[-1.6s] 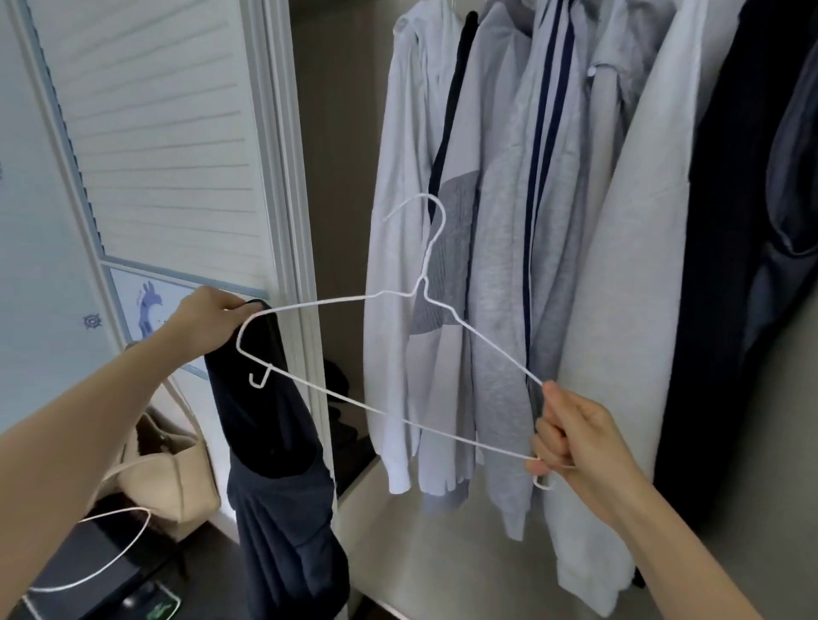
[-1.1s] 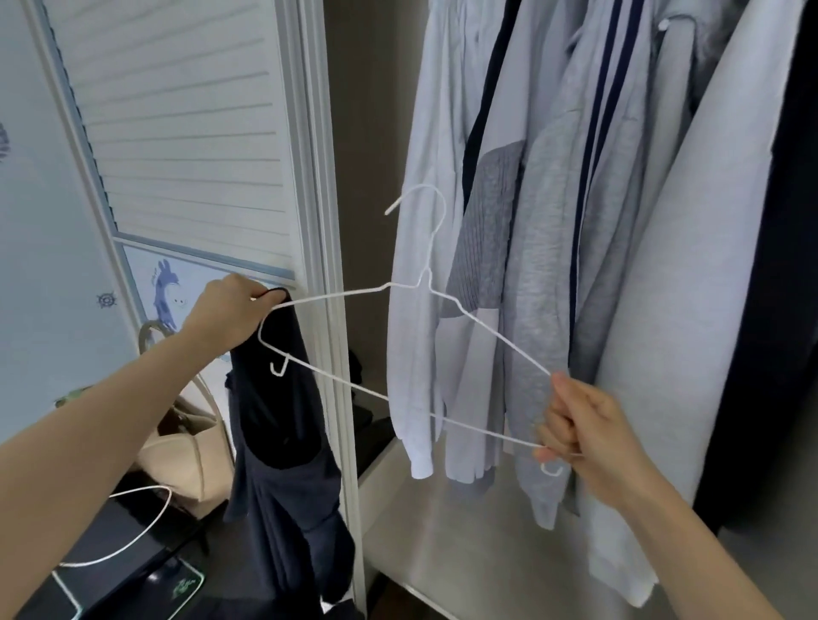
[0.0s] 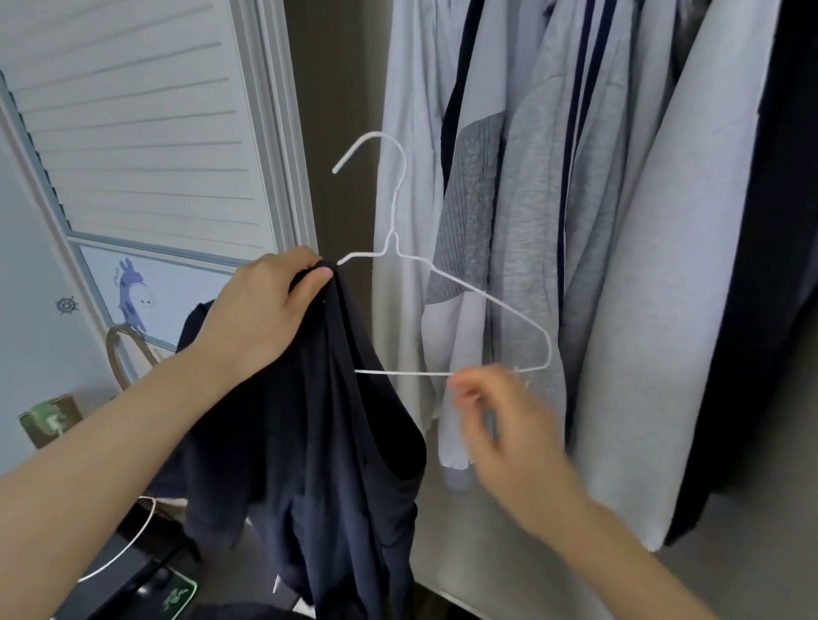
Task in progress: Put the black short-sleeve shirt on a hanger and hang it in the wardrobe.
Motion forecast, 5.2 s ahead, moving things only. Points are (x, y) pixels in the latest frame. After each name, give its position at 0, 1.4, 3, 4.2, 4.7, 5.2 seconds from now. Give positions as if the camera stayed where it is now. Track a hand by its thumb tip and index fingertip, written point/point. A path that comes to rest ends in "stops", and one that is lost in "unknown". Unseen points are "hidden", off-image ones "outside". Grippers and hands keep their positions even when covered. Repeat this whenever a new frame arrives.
white wire hanger: (394, 256) (368, 329) (382, 295) hidden hidden outside
black short-sleeve shirt: (313, 460) (363, 492) (404, 468) (327, 236) (356, 172) (367, 85)
left hand: (324, 266)/(323, 278) (310, 332)/(308, 336) (283, 332)/(290, 334) (331, 181)/(293, 104) (326, 184)/(307, 115) (351, 115)/(318, 75)
right hand: (464, 399)/(450, 377) (485, 361)/(471, 358) (496, 329)/(503, 365) unknown

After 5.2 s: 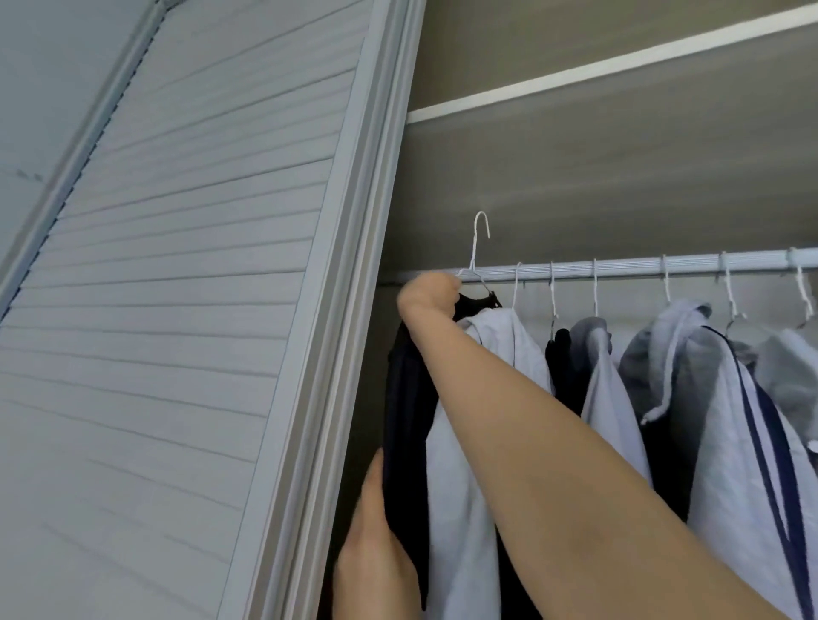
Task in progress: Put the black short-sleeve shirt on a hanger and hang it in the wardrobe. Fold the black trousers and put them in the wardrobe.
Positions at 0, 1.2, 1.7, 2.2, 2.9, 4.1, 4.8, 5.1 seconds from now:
white wire hanger: (472, 271) (434, 333) hidden hidden hidden hidden hidden hidden
black short-sleeve shirt: (409, 435) (398, 556) (398, 556) hidden hidden hidden hidden hidden
left hand: (398, 495)/(368, 440) outside unknown
right hand: (435, 290)/(445, 289) (409, 593)/(407, 498) unknown

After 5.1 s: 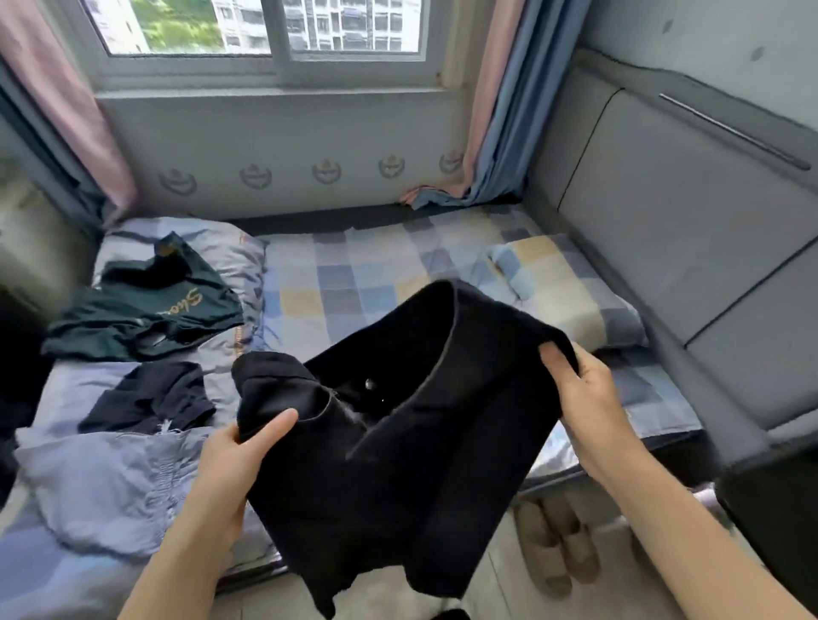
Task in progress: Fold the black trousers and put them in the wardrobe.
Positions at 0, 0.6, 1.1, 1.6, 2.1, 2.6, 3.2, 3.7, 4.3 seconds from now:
black trousers: (403, 447) (402, 369) (393, 345) (368, 325) (367, 341) (376, 339) (362, 357) (365, 365) (365, 371)
left hand: (296, 417)/(294, 413) (277, 299)/(281, 292) (266, 196)/(273, 197) (320, 286)/(303, 283) (355, 454)/(336, 441) (375, 458)/(372, 460) (316, 459)/(328, 468) (331, 498)/(330, 499) (336, 504)/(337, 505)
right hand: (540, 343)/(520, 343) (551, 256)/(550, 262) (522, 176)/(507, 189) (430, 265)/(432, 261) (426, 395)/(437, 392) (431, 425)/(430, 419) (355, 458)/(355, 460) (365, 484)/(359, 487) (430, 456)/(427, 456)

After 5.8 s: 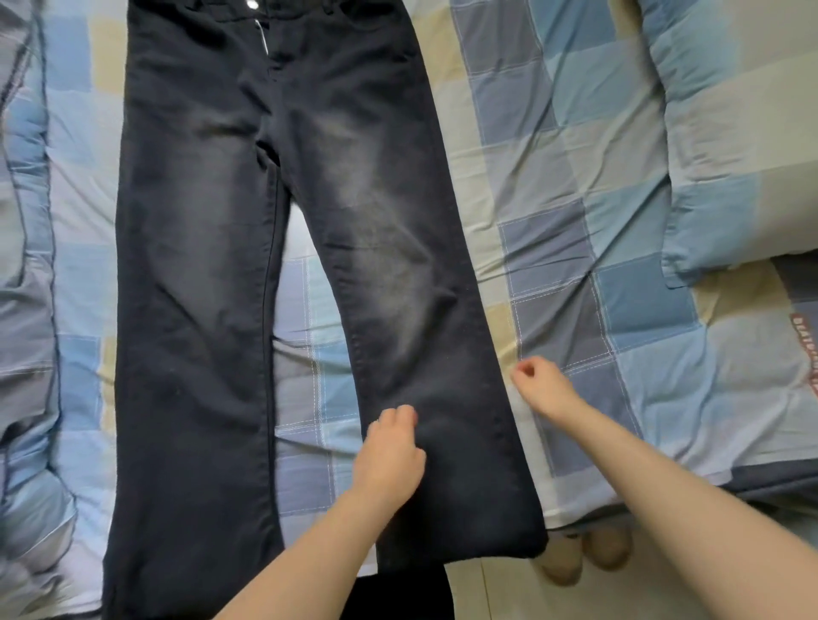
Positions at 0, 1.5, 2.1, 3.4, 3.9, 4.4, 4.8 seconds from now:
black trousers: (320, 230) (295, 264) (289, 237) (297, 226) (306, 224) (295, 221) (305, 223)
left hand: (408, 444)/(412, 417) (162, 297)/(145, 287) (130, 221)/(125, 232) (173, 163)/(178, 180) stops
right hand: (518, 373)/(513, 375) (193, 155)/(188, 148) (163, 56)/(144, 43) outside outside outside outside

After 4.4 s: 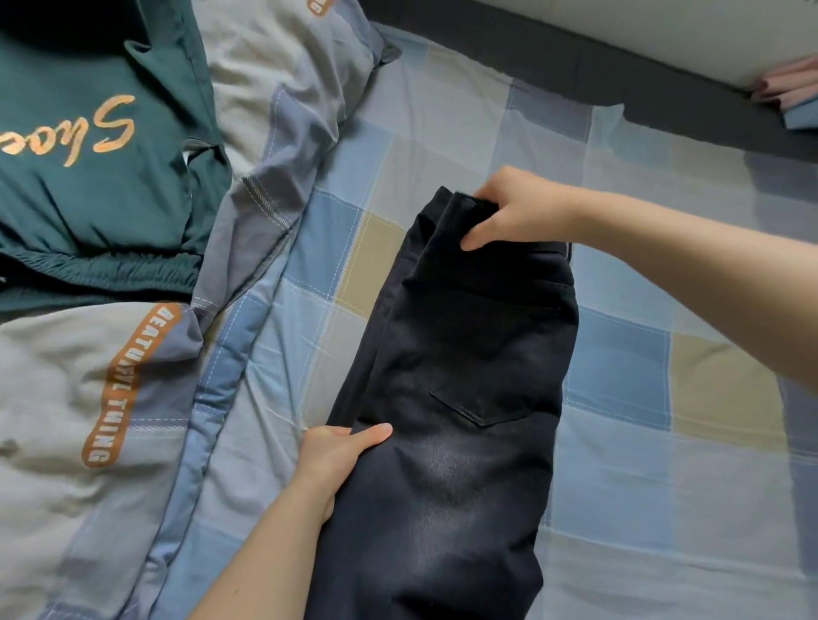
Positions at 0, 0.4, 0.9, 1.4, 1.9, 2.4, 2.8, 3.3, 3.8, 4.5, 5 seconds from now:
black trousers: (441, 447) (449, 444) (445, 437) (451, 441) (444, 437) (422, 481) (425, 521) (417, 552) outside outside outside
left hand: (393, 431)/(383, 450) (394, 430)/(384, 450) (385, 406)/(369, 444) (381, 404)/(371, 436) (374, 394)/(366, 425) (367, 395)/(354, 416) (330, 435)/(334, 447) (320, 527)/(311, 525) outside outside outside
right hand: (465, 245)/(477, 242) (447, 223)/(455, 229) (444, 201)/(481, 219) (511, 241)/(509, 252) (510, 196)/(527, 171) (501, 510)/(516, 472) (594, 527)/(580, 487) (576, 520)/(572, 519) outside outside outside

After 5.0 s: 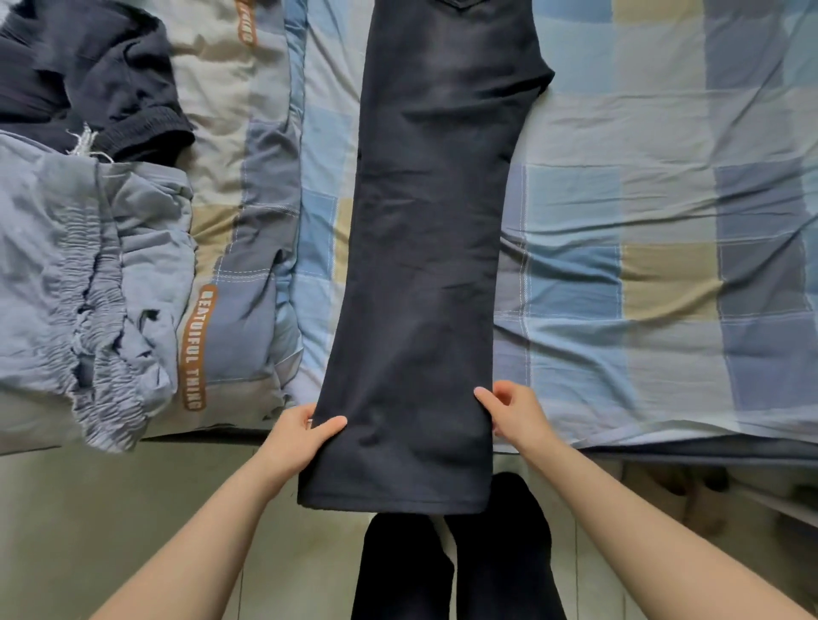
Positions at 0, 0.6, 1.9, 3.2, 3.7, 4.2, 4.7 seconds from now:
black trousers: (428, 217) (421, 235) (441, 138) (509, 229) (484, 118) (466, 125) (467, 127)
left hand: (346, 420)/(348, 421) (339, 448)/(323, 457) (361, 296)/(354, 285) (426, 503)/(413, 507) (399, 54)/(402, 80) (408, 242)/(401, 237) (406, 217)/(381, 218)
right hand: (476, 393)/(495, 409) (467, 413)/(464, 414) (484, 297)/(493, 289) (628, 456)/(610, 420) (627, 62)/(611, 80) (527, 248)/(530, 246) (521, 218)/(531, 217)

